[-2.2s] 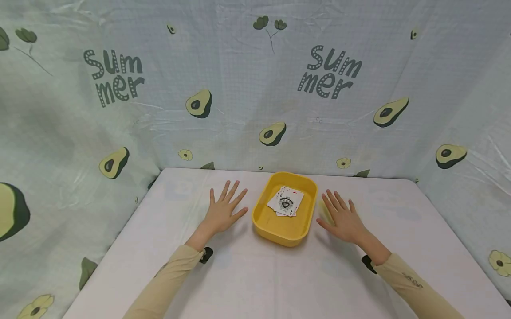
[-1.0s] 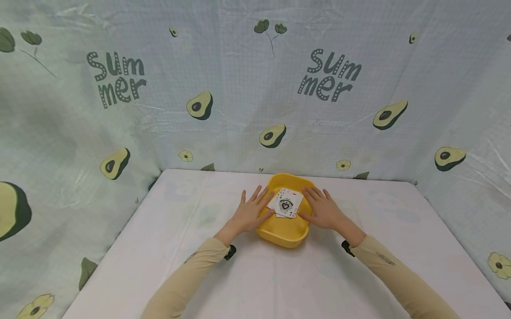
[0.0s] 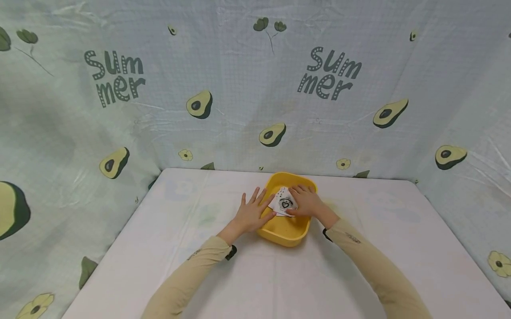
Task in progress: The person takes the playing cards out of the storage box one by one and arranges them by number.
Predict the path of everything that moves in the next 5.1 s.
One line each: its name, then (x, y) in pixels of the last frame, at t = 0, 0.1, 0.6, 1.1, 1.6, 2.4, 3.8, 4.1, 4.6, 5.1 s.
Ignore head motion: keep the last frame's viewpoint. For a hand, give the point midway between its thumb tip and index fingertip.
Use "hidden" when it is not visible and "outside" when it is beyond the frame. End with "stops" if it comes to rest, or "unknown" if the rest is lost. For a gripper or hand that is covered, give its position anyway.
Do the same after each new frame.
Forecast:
ace of spades playing card: (286, 203) (286, 203) (285, 203) (285, 204) (286, 203) (289, 202) (309, 191) (315, 189) (329, 186) (337, 186)
right hand: (284, 200) (283, 201) (281, 203) (280, 205) (281, 204) (283, 202) (308, 193) (315, 190) (330, 187) (338, 187)

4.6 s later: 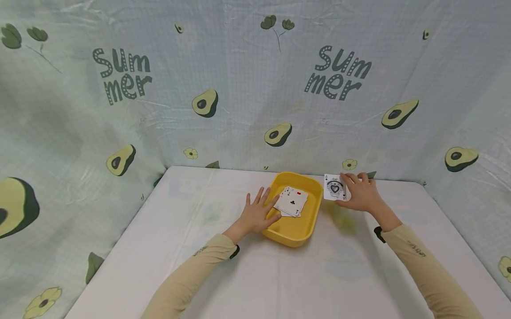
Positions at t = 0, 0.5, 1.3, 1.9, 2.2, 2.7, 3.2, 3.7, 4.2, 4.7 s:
ace of spades playing card: (335, 188) (343, 188) (349, 192) (349, 196) stops
right hand: (336, 188) (344, 189) (348, 192) (348, 196) (347, 196) (345, 197) (346, 197) (345, 198) (343, 192) (331, 189)

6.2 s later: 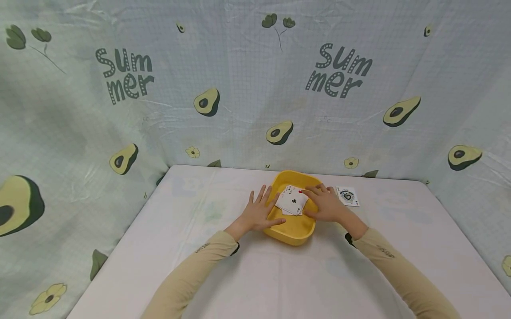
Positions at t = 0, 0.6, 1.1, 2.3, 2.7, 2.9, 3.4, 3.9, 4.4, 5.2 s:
right hand: (299, 201) (290, 204) (288, 204) (290, 203) (291, 203) (291, 204) (292, 204) (291, 203) (292, 201) (298, 197)

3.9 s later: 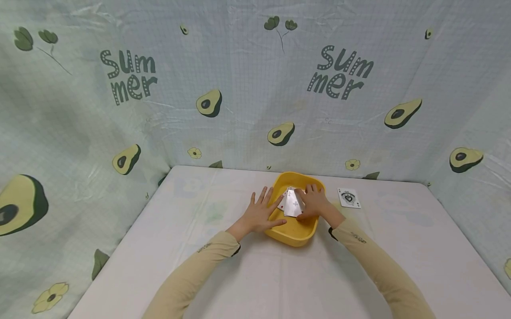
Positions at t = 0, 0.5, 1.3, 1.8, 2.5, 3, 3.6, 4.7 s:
ace of clubs playing card: (295, 203) (295, 202) (299, 198) (306, 196) (319, 194) (330, 192) (345, 192) (368, 193)
right hand: (292, 204) (293, 202) (300, 198) (306, 197) (320, 194) (332, 193) (346, 193) (369, 193)

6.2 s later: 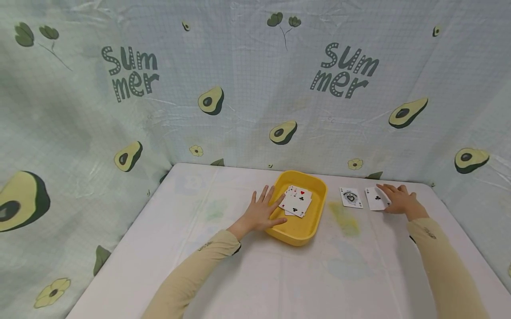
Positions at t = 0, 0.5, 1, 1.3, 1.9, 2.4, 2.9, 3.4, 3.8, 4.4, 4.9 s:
right hand: (377, 199) (377, 199) (378, 198) (378, 198) (371, 194) (356, 194) (342, 195) (325, 197) (315, 199) (303, 202) (298, 203)

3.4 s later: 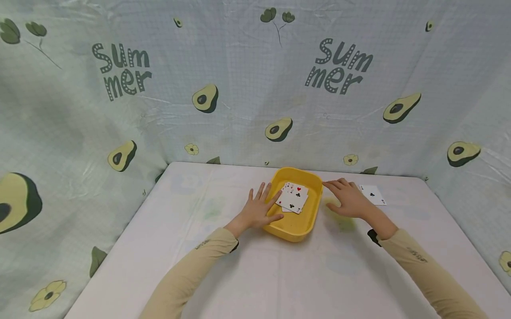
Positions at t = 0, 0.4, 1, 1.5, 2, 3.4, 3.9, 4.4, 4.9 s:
right hand: (321, 194) (311, 196) (299, 199) (295, 200) (291, 200) (291, 200) (291, 197) (295, 196) (300, 194)

